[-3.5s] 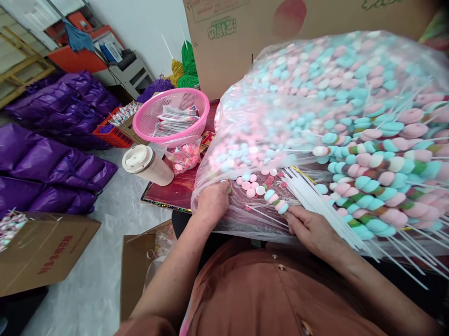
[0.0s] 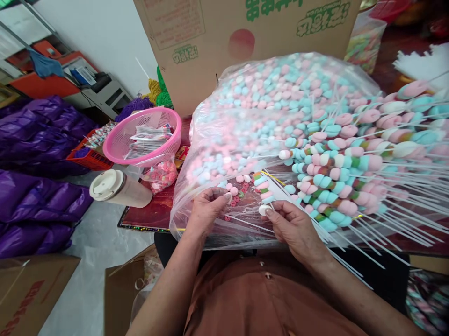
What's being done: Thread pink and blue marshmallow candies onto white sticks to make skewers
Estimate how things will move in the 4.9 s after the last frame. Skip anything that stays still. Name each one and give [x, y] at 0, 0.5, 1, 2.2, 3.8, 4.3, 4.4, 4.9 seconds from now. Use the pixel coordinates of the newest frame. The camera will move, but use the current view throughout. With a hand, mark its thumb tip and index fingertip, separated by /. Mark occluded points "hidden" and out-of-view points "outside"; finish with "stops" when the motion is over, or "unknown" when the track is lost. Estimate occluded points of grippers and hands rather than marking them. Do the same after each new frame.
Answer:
pastel marshmallow skewer: [264, 189] [256, 186] [262, 217] [256, 206] hidden hidden hidden hidden
pale pink marshmallow: [265, 210] [257, 209] [235, 199] [235, 188] hidden hidden hidden hidden
left hand: [233, 195]/[232, 194] [252, 207]/[255, 204] [241, 203]/[234, 194] [239, 192]/[243, 191] [229, 182]/[229, 178] [228, 198]/[232, 194] [223, 194]/[227, 189] [226, 202]/[225, 194]
right hand: [266, 209]/[267, 212] [260, 210]/[261, 213] [286, 236]/[280, 241] [280, 229]/[273, 236] [317, 202]/[311, 206] [299, 203]/[299, 209] [288, 199]/[282, 201] [238, 186]/[241, 190]

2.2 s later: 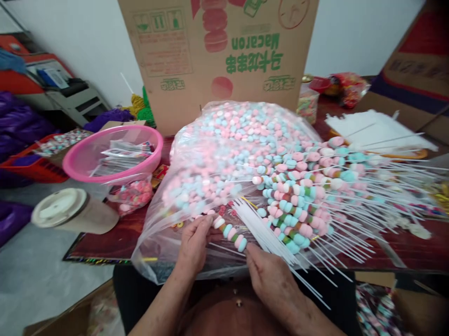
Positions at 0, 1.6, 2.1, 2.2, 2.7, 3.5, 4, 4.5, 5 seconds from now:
white skewer stick: hidden hidden hidden hidden [220, 212] [237, 219] [221, 234] [223, 238] [242, 210]
pink marshmallow: hidden hidden hidden [199, 225] [197, 227] [220, 232] [200, 224] [203, 226] [221, 234]
left hand: [215, 219]/[218, 218] [206, 207]/[206, 203] [204, 224]/[208, 219] [199, 221]/[203, 215] [201, 230]/[201, 221] [225, 239]/[224, 227] [206, 227]/[202, 222] [209, 230]/[204, 222] [220, 241]/[223, 230]
right hand: [252, 256]/[246, 264] [282, 227]/[277, 231] [268, 228]/[268, 234] [258, 225]/[254, 227] [214, 213]/[216, 217] [222, 230]/[220, 232] [244, 254]/[229, 238] [250, 254]/[236, 244] [235, 210]/[238, 211]

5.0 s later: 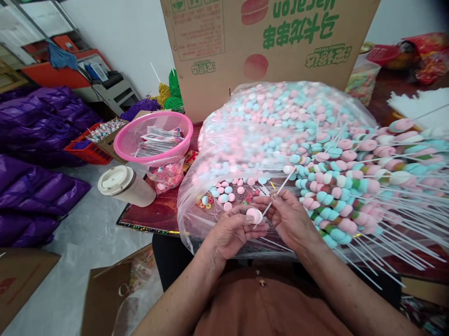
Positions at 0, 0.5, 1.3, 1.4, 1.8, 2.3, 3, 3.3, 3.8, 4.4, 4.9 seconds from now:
white skewer stick: [276, 195] [251, 216] [252, 225] [254, 223] [253, 223] [245, 225] [251, 223] [244, 227] [244, 233] [218, 196] [234, 208]
pink marshmallow: [254, 216] [232, 207] [239, 213] [239, 213] [250, 220] [247, 226] [253, 224] [245, 227] [244, 234] [216, 193] [233, 206]
left hand: [254, 221]/[255, 213] [236, 211]/[233, 203] [238, 221]/[241, 209] [237, 221]/[241, 210] [236, 222]/[238, 209] [224, 212]/[224, 212] [217, 204]/[218, 206] [232, 216]/[228, 214] [237, 224]/[234, 222] [223, 214]/[224, 213] [234, 217]/[237, 209]
right hand: [269, 194]/[270, 196] [272, 218]/[252, 211] [271, 234]/[257, 224] [275, 237]/[263, 232] [264, 228]/[259, 232] [261, 235]/[256, 241] [262, 232]/[255, 238] [258, 236]/[250, 240] [262, 244]/[250, 242] [226, 200]/[224, 201] [233, 216]/[231, 215]

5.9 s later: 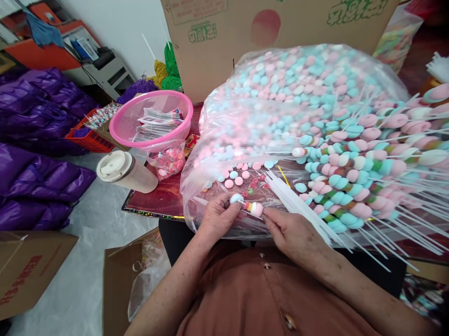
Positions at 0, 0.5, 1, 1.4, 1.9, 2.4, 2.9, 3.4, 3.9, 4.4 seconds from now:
white skewer stick: [255, 209] [256, 214] [252, 212] [252, 214] [256, 208] [253, 208] [252, 208] [237, 204] [239, 203] [252, 200]
pink marshmallow: [257, 209] [257, 214] [252, 212] [247, 210] [258, 209] [255, 209] [254, 209] [239, 205] [241, 205] [254, 202]
blue marshmallow: [236, 200] [237, 200] [243, 206] [239, 207] [248, 200] [243, 201] [243, 201] [227, 199] [230, 196] [246, 193]
left hand: [245, 202]/[242, 198] [242, 205]/[242, 198] [242, 213]/[247, 201] [238, 215]/[244, 204] [213, 187]/[211, 186] [213, 179]/[213, 173] [214, 198]/[217, 188] [220, 193]/[222, 193] [226, 198]/[229, 189] [226, 188]/[229, 185]
right hand: [268, 217]/[262, 221] [271, 223]/[266, 227] [262, 222]/[258, 225] [268, 225]/[264, 230] [261, 214]/[259, 225] [261, 215]/[261, 227] [261, 216]/[262, 228] [248, 214]/[245, 221] [248, 213]/[245, 220] [259, 207]/[264, 223]

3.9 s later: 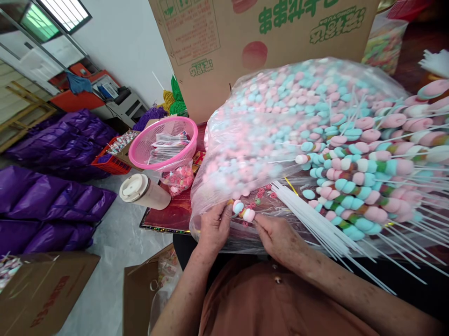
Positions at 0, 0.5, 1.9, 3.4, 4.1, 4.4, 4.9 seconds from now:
white skewer stick: [247, 214] [259, 210] [260, 220] [262, 221] [267, 213] [264, 214] [263, 217]
pink marshmallow: [249, 216] [261, 212] [266, 223] [268, 224] [274, 218] [270, 218] [270, 222]
blue marshmallow: [238, 207] [252, 203] [255, 216] [257, 217] [264, 210] [260, 211] [259, 214]
blue marshmallow: hidden hidden [225, 207] [242, 207] [252, 204] [249, 206] [248, 211]
left hand: [233, 210]/[236, 200] [232, 200]/[235, 197] [222, 208]/[227, 205] [243, 212]/[246, 204] [241, 197]/[243, 191] [247, 198]/[249, 195] [246, 206]/[243, 202]
right hand: [256, 223]/[254, 231] [266, 217]/[273, 233] [272, 228]/[276, 243] [283, 234]/[277, 240] [282, 223]/[282, 237] [280, 226]/[276, 238] [278, 228]/[276, 241]

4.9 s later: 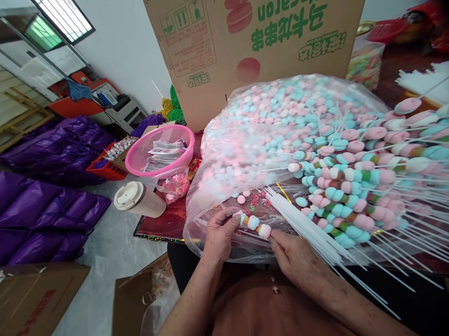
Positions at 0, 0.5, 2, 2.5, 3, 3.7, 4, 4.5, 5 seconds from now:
white skewer stick: hidden hidden hidden [276, 214] [248, 196] [253, 215] [256, 218] [259, 223] [254, 222]
pink marshmallow: hidden hidden [240, 199] [234, 204] [228, 208] [235, 208] [236, 209] [253, 219] [256, 223]
left hand: [240, 215]/[238, 210] [241, 226]/[247, 214] [239, 203]/[237, 195] [242, 207]/[245, 207] [232, 207]/[234, 207] [240, 210]/[236, 202] [238, 213]/[238, 205] [252, 224]/[254, 212] [222, 210]/[222, 206]
right hand: [272, 237]/[270, 250] [270, 242]/[266, 251] [307, 213]/[305, 220] [284, 206]/[280, 208] [241, 204]/[244, 207] [276, 229]/[257, 214] [278, 233]/[260, 221] [269, 229]/[261, 229] [264, 229]/[263, 238]

